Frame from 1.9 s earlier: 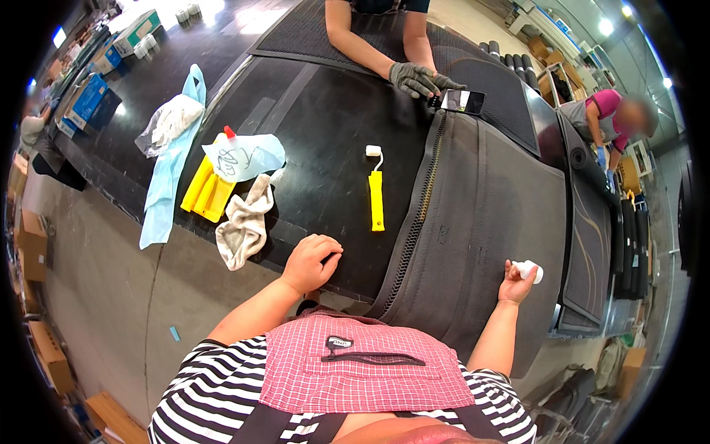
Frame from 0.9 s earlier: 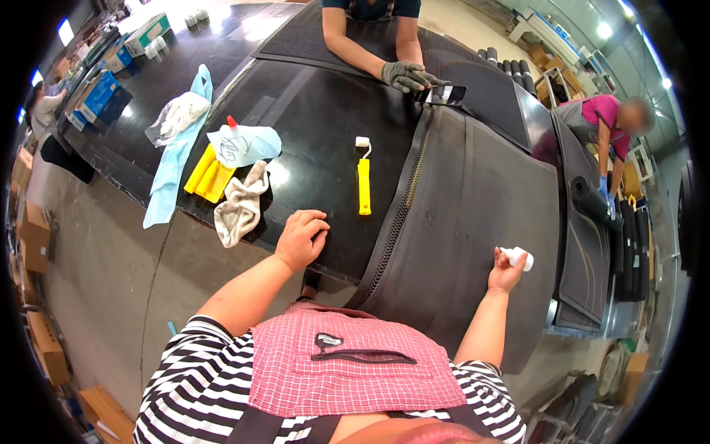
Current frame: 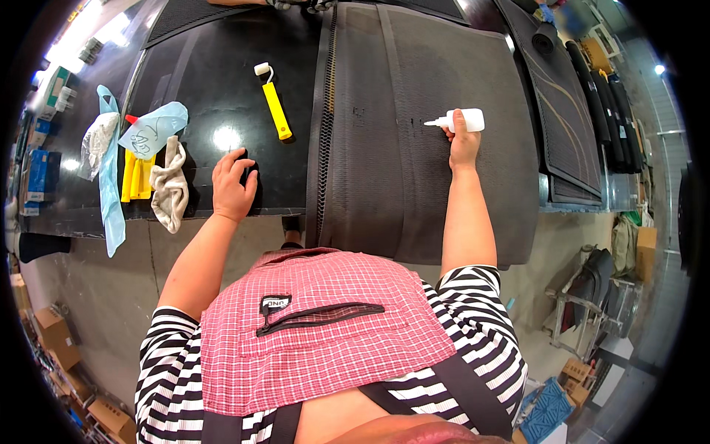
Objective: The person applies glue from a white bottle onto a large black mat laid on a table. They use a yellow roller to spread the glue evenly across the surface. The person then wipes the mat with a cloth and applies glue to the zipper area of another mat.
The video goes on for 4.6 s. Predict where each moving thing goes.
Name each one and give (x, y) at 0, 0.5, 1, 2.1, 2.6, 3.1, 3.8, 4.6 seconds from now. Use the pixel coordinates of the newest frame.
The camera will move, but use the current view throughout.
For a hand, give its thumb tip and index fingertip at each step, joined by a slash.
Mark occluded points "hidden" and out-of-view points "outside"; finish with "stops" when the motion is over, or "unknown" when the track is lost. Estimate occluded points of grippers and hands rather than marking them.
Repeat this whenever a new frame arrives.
white glue bottle: (464, 120) (454, 124) (455, 126) (454, 112) (450, 117) (452, 116) (424, 129) (226, 130)
right hand: (459, 110)/(451, 117) (443, 116)/(442, 120) (443, 118)/(442, 123) (443, 104)/(441, 109) (439, 110)/(438, 115) (440, 109)/(439, 113) (448, 119)/(421, 139) (246, 119)/(236, 142)

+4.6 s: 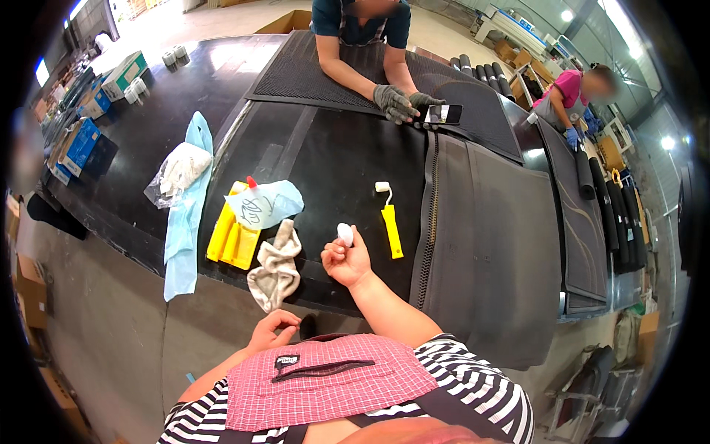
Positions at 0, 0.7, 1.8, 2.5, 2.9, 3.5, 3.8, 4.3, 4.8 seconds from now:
black marker pen: hidden hidden hidden (215, 236) (224, 228) (222, 221) (221, 224) hidden hidden
left hand: (295, 328)/(298, 322) (316, 326)/(322, 321) (284, 328)/(291, 321) (205, 254)/(202, 246) (217, 252)/(214, 236) (208, 246)/(207, 234) (211, 249)/(210, 234) (201, 248)/(196, 229) (199, 236)/(195, 229)
right hand: (353, 225)/(345, 245) (389, 272)/(370, 294) (408, 291)/(400, 305) (388, 281)/(382, 288) (389, 283)/(384, 290) (388, 284)/(382, 291) (385, 283)/(378, 291) (375, 300)/(373, 304) (443, 310)/(441, 316)

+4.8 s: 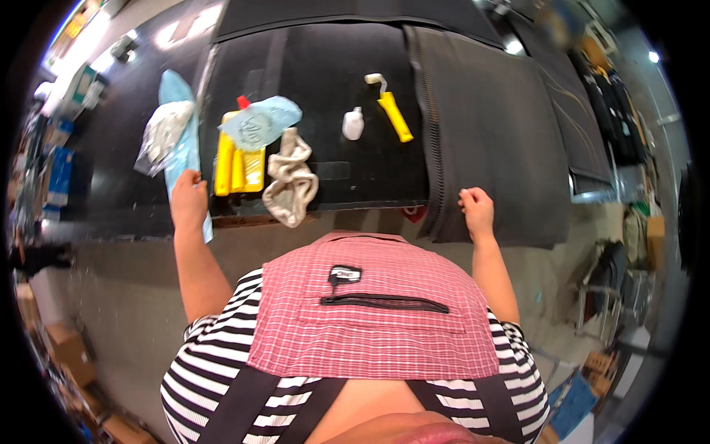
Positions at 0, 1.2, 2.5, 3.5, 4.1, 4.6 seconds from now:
small white label: hidden hidden hidden (166, 155) (153, 170) (357, 180)
left hand: (202, 183)/(197, 177) (159, 151)/(158, 147) (173, 157)/(162, 165) (161, 150)/(157, 153) (148, 172)/(146, 170) (343, 173)/(356, 177)
right hand: (463, 190)/(462, 197) (471, 189)/(470, 198) (471, 188)/(471, 198) (470, 187)/(470, 197) (467, 188)/(468, 197) (410, 177)/(399, 166)

